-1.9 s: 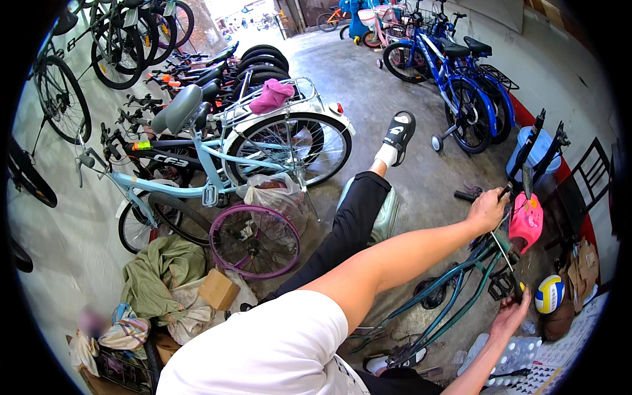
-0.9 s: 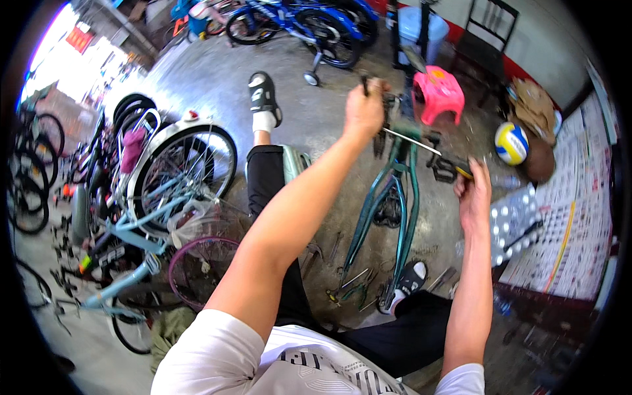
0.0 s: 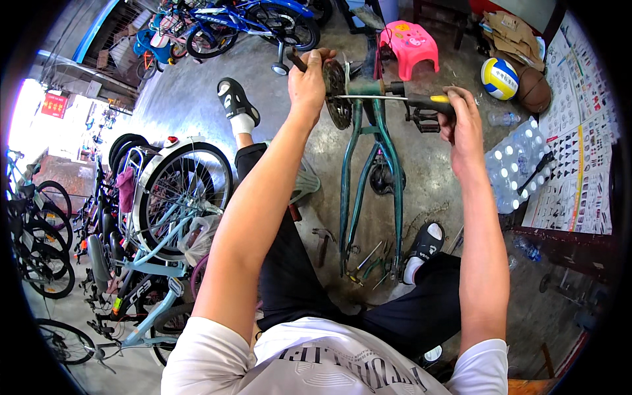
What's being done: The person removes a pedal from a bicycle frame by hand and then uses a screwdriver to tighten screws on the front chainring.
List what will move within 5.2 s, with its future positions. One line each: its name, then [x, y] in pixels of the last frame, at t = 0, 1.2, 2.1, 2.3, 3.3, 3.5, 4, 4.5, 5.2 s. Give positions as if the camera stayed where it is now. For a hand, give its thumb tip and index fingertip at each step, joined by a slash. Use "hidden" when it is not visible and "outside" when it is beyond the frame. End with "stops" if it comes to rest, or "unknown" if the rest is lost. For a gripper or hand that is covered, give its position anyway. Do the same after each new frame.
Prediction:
black and yellow screwdriver: [400, 99] [382, 140] [462, 151] [459, 159] [427, 117] [419, 120] [408, 116] stops
left hand: [316, 50]/[329, 52] [276, 167]/[283, 151] [340, 209]/[340, 208] [344, 199]/[343, 197] [312, 49]/[305, 46] [311, 40]/[310, 43] [310, 32]/[322, 37] stops
right hand: [453, 100]/[446, 89] [447, 156]/[434, 132] [509, 168]/[492, 150] [500, 164]/[487, 145] [483, 128]/[478, 120] [475, 126]/[473, 119] [466, 117]/[463, 107] [466, 115]/[462, 108] [460, 97]/[448, 110]

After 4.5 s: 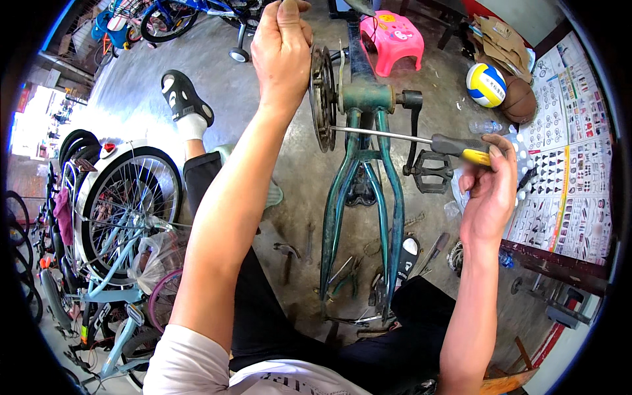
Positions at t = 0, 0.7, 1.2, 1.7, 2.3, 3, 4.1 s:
black and yellow screwdriver: [420, 140] [415, 133] [419, 134] [413, 136] [413, 134] [415, 133] [430, 128]
left hand: [288, 1]/[308, 10] outside/[305, 9] [292, 1]/[306, 9] [291, 6]/[302, 11] [290, 8]/[302, 13] [291, 8]/[303, 13] [272, 67]/[249, 40]
right hand: [495, 151]/[486, 137] [483, 121]/[460, 131] [486, 129]/[465, 125] [476, 134]/[463, 132] [477, 136]/[463, 125] [486, 132]/[465, 125] [495, 144]/[484, 129]

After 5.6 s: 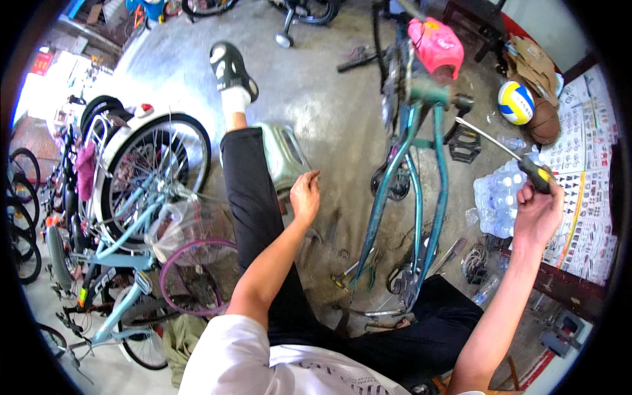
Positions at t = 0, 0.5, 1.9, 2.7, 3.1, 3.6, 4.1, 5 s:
black and yellow screwdriver: [513, 155] [525, 139] [461, 111] [456, 101] [457, 101] [454, 100] [456, 102] [461, 99]
black crankset with chainring and pedal: [393, 89] [393, 89] [363, 85] [371, 85] [373, 85] [372, 82] [372, 82] [378, 86]
left hand: [313, 180]/[315, 172] [341, 66]/[376, 35] [359, 116]/[365, 110] [366, 116]/[365, 98] [363, 118]/[362, 93] [363, 117]/[361, 92] [361, 120]/[363, 91] [366, 122]/[362, 92]
right hand: [553, 179]/[541, 163] [565, 183]/[556, 170] [512, 138]/[502, 132] [513, 127]/[502, 118] [515, 126]/[501, 120] [510, 124]/[494, 123] [509, 125]/[494, 123] [524, 115]/[506, 108]

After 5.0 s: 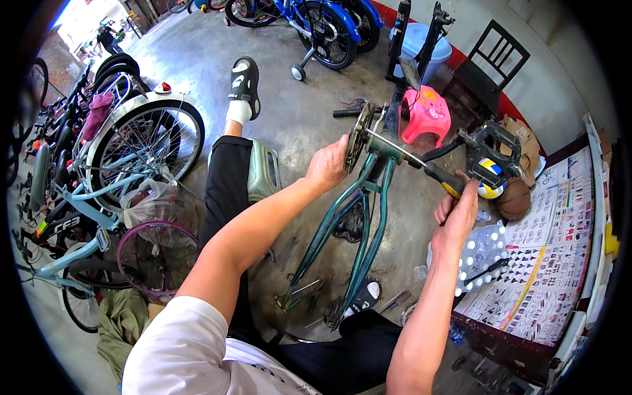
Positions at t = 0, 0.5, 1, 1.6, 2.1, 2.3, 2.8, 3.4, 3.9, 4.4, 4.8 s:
black and yellow screwdriver: [420, 161] [423, 162] [422, 164] [425, 164] [424, 163] [426, 164] [420, 163] [420, 163] [428, 162] [444, 177] [466, 177]
left hand: [341, 165]/[345, 140] [345, 157]/[349, 145] [347, 155]/[349, 145] [347, 155]/[348, 146] [344, 156]/[347, 147] [344, 156]/[346, 147] [328, 139]/[336, 126] [363, 128]/[367, 119] [379, 126]/[377, 121] [308, 131]/[305, 127] [285, 236]/[283, 236]
right hand: [472, 181]/[459, 174] [470, 179]/[466, 172] [465, 184]/[461, 176] [471, 185]/[461, 174] [465, 187]/[461, 175] [473, 185]/[467, 176] [463, 186]/[460, 180] [463, 186]/[459, 180] [469, 186]/[464, 179] [483, 202]/[477, 196] [497, 211]/[487, 203]

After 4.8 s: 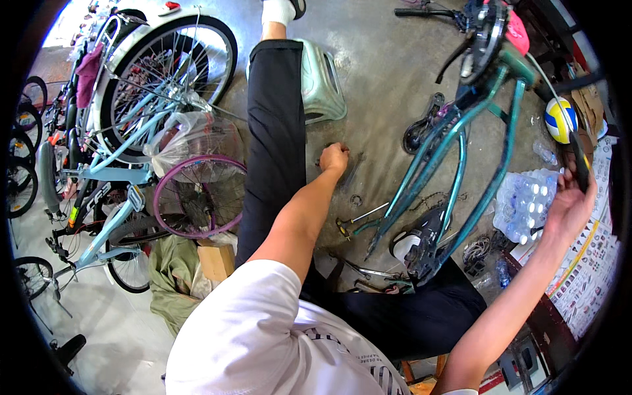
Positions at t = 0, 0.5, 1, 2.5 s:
black and yellow screwdriver: [567, 120] [582, 130] [570, 130] [539, 109]
left hand: [346, 150]/[344, 150] [355, 138]/[353, 134] [344, 128]/[344, 123] [463, 63]/[458, 38]
right hand: [592, 176]/[583, 160] [599, 187]/[590, 170] [593, 180]/[584, 164] [580, 151]/[572, 145]

